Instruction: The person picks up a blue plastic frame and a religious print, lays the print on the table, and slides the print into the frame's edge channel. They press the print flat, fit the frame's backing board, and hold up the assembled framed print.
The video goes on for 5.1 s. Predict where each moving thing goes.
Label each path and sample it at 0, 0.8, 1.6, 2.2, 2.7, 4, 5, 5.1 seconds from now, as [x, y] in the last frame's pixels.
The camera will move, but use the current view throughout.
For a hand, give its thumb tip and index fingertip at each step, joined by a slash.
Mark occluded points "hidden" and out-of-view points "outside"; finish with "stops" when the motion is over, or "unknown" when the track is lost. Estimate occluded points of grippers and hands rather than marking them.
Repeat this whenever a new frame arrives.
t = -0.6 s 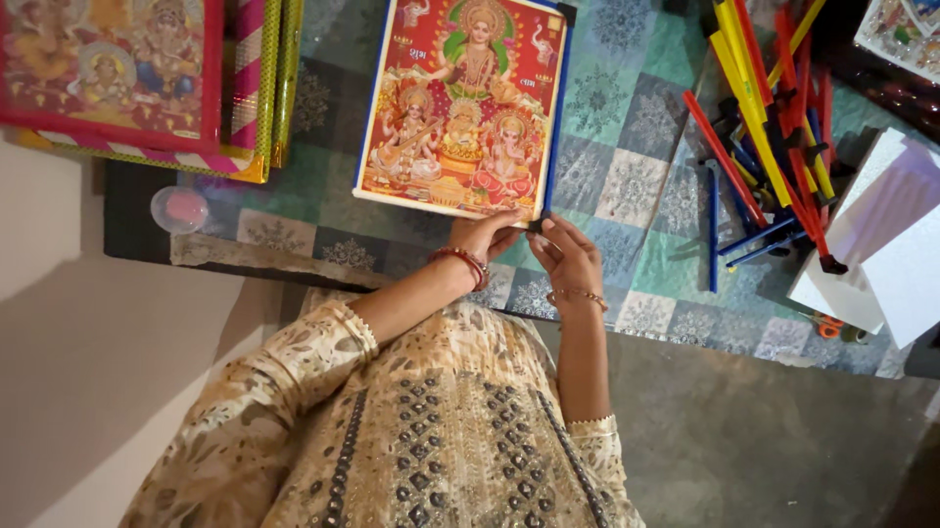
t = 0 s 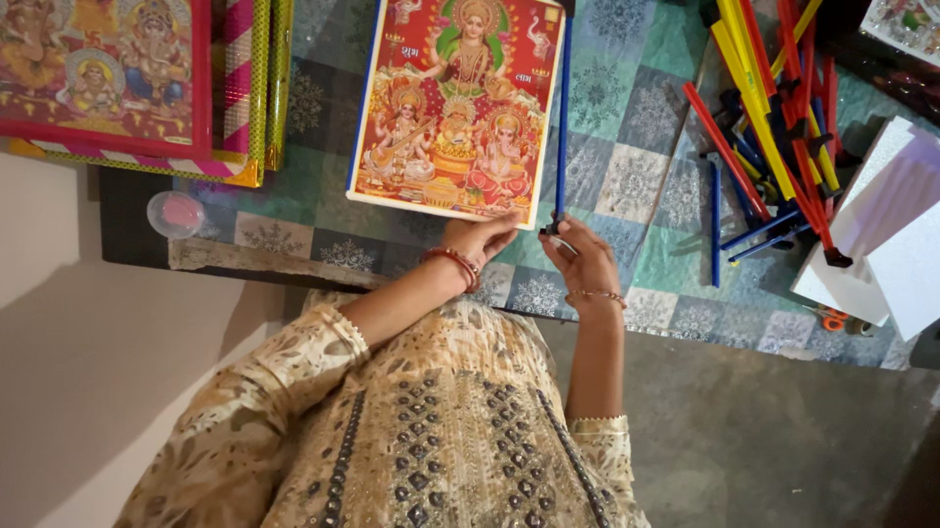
religious print on backing board: [457, 103] [462, 97] [460, 97] [454, 95] [455, 96] [463, 93] [477, 113] [464, 135]
blue plastic frame with black corners: [564, 117] [561, 109] [554, 108] [548, 106] [549, 103] [555, 100] [503, 72] [482, 104]
left hand: [509, 220]/[507, 212] [519, 220]/[520, 217] [520, 217]/[520, 216] [493, 198]/[508, 208] [492, 195]/[508, 206] [499, 202]/[508, 207] outside [366, 17]/outside
right hand: [565, 228]/[559, 217] [557, 224]/[546, 212] [548, 224]/[546, 210] [544, 220]/[546, 210] [542, 221]/[543, 210] [534, 213]/[537, 199] [610, 201]/[618, 167] [602, 217]/[608, 184]

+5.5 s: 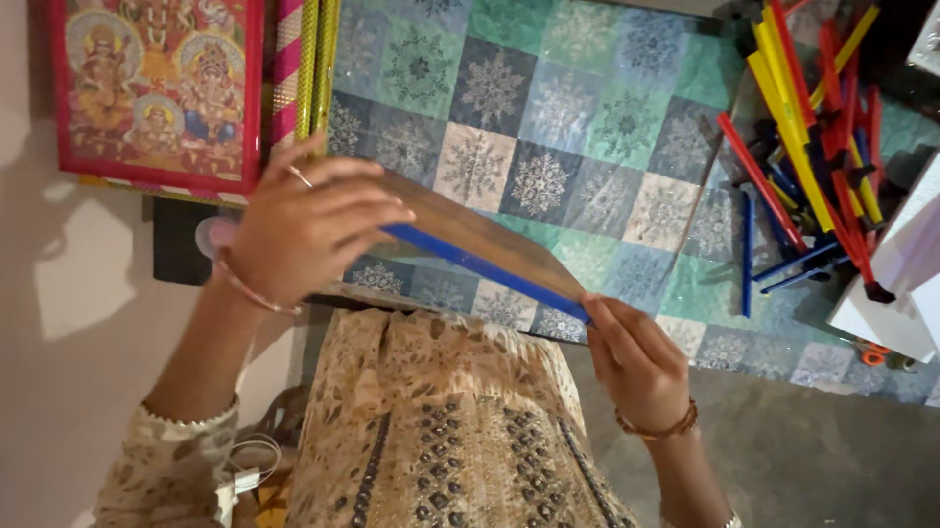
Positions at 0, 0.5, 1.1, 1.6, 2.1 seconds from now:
religious print on backing board: [470, 242] [453, 242] [461, 239] [492, 233] [462, 206]
blue plastic frame with black corners: [467, 260] [453, 278] [464, 269] [484, 241] [467, 201]
left hand: [397, 230]/[405, 217] [421, 273]/[434, 255] [449, 270]/[446, 248] [466, 232]/[485, 209] [300, 156]/[277, 115]
right hand: [591, 320]/[591, 296] [541, 321]/[553, 302] [550, 309]/[559, 292] [569, 287]/[588, 268] [596, 267]/[606, 254]

